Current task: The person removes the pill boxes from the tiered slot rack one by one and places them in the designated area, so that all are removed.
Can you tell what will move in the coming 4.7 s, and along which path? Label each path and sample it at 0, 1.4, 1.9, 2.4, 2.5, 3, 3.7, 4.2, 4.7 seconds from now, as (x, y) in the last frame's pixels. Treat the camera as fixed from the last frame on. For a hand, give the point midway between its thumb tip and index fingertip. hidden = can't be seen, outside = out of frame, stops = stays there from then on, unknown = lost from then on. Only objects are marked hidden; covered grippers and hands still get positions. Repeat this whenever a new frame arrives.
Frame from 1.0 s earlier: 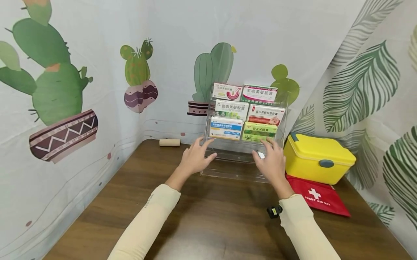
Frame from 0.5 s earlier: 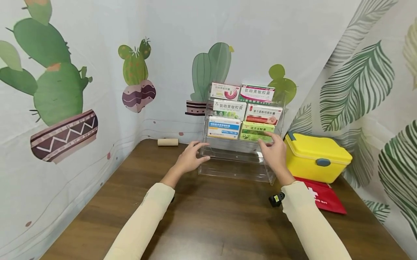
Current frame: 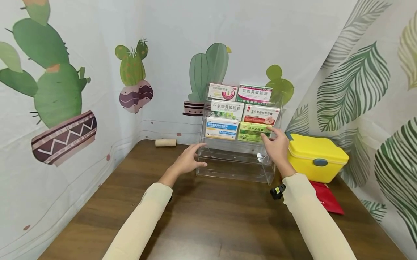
green pill box: (254, 133) (254, 133) (254, 132) (255, 132) (255, 132) (256, 130) (260, 123) (260, 124) (259, 130)
right hand: (265, 130) (267, 127) (267, 128) (269, 126) (269, 126) (269, 124) (275, 117) (277, 118) (278, 124)

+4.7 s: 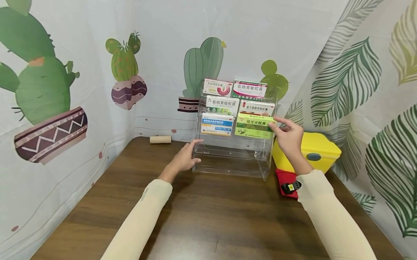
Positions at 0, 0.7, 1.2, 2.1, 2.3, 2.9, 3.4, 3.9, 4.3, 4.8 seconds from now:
green pill box: (255, 126) (254, 143) (253, 159) (251, 177) (251, 180) (250, 181) (247, 181) (246, 182) (246, 183) (244, 185)
right hand: (274, 120) (273, 136) (270, 151) (266, 172) (266, 173) (266, 174) (263, 176) stops

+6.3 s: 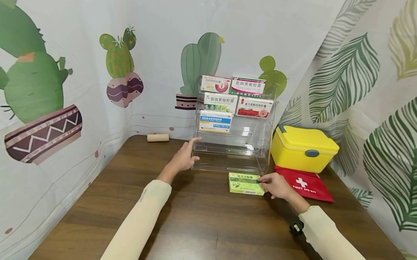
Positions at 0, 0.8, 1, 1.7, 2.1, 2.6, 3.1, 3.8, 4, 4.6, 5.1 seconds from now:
right hand: (259, 184) (258, 183) (259, 179) (248, 151) (242, 140) (236, 129) (232, 125) (226, 124) (226, 124) (226, 121) (227, 119)

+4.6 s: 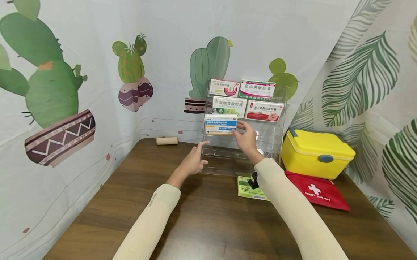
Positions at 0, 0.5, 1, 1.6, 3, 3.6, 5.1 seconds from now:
blue and white pill box: (221, 125) (221, 124) (222, 123) (222, 123) (228, 118) (234, 120) (231, 158)
right hand: (235, 125) (235, 123) (236, 122) (236, 122) (243, 117) (252, 121) (249, 158)

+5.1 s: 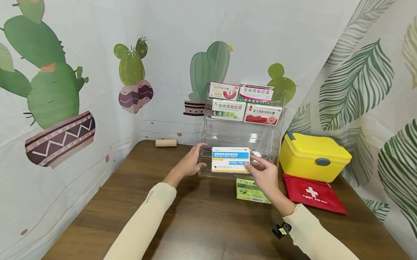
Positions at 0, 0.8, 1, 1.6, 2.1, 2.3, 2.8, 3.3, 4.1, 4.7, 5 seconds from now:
blue and white pill box: (231, 160) (227, 174) (225, 177) (221, 185) (220, 186) stops
right hand: (248, 160) (244, 174) (242, 177) (237, 183) (236, 184) (235, 184) (234, 187) (233, 191) (232, 193) (233, 194) (234, 190)

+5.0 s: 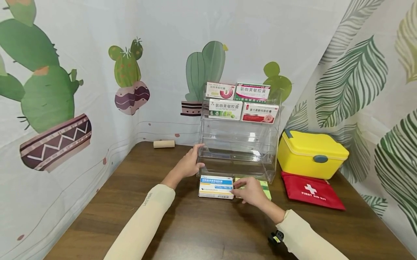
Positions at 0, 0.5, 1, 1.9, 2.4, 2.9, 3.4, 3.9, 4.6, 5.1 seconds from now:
right hand: (232, 190) (239, 178) (248, 156) (261, 123) (268, 112) (271, 107) (272, 109) (271, 108) (271, 107) (277, 100)

